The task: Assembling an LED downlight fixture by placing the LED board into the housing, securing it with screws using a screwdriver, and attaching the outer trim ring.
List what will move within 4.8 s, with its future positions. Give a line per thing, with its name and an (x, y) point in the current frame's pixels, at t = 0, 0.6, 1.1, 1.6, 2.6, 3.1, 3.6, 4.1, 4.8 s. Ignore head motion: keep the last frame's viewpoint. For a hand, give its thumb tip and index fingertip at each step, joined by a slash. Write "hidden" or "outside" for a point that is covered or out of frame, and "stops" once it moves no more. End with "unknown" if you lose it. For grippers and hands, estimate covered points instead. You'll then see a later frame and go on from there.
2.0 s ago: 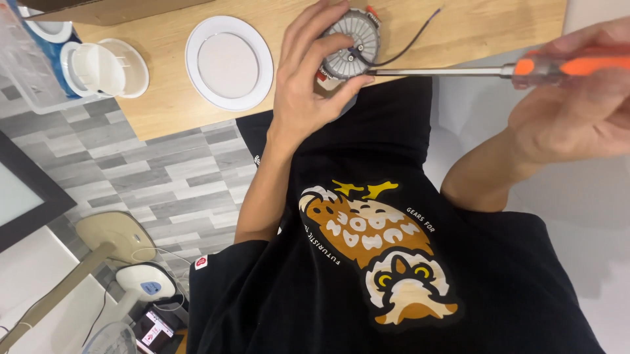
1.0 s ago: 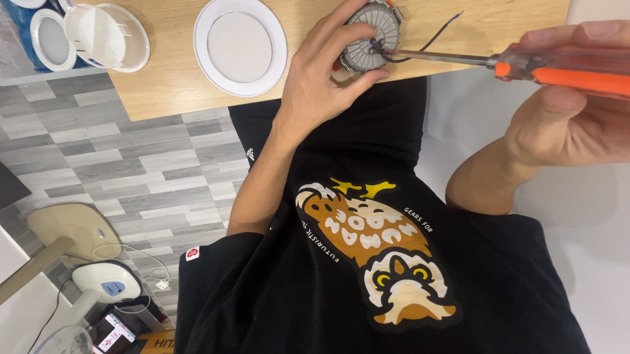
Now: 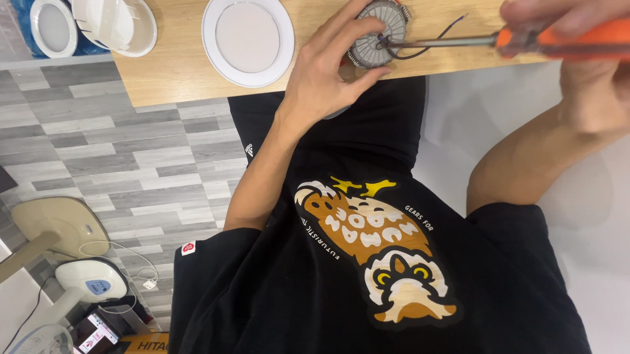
orange-handled screwdriver: (507, 40) (499, 59) (475, 79) (527, 113) (420, 103) (446, 122) (449, 121) (434, 118) (488, 14)
gray finned downlight housing with wire: (377, 34) (375, 34) (373, 35) (370, 36) (362, 112) (345, 114) (353, 120) (348, 124) (271, 61)
left hand: (388, 65)/(382, 33) (391, 66)/(381, 32) (385, 63)/(379, 34) (383, 61)/(380, 34) (372, 141)/(355, 73) (366, 141)/(334, 73) (369, 150)/(343, 81) (365, 156)/(341, 82) (263, 99)/(231, 21)
right hand: (597, 44)/(555, 31) (563, 66)/(549, 77) (573, 87)/(506, 67) (586, 87)/(563, 74) (398, 94)/(393, 70) (429, 115)/(416, 104) (427, 108)/(422, 106) (415, 111)/(400, 103) outside

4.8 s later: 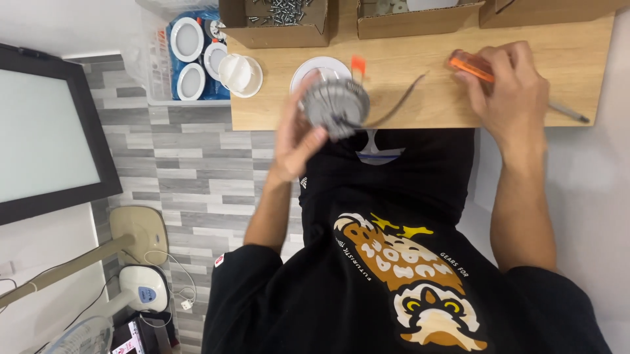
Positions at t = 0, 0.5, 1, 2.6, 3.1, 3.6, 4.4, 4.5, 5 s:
orange-handled screwdriver: (517, 88) (512, 76) (509, 72) (499, 71) stops
white trim ring: (321, 81) (321, 81) (321, 81) (410, 189) (419, 193) (420, 205) (401, 156) (399, 159) (393, 135)
frosted diffuser disc: (319, 76) (319, 76) (319, 76) (365, 168) (361, 140) hidden hidden hidden hidden
right hand: (461, 70)/(481, 59) (451, 59)/(475, 50) (465, 62)/(474, 47) (444, 169)/(411, 178) (444, 167)/(419, 181) (447, 177)/(423, 194) (434, 149)/(416, 147) (428, 152)/(422, 145) (426, 150)/(426, 138)

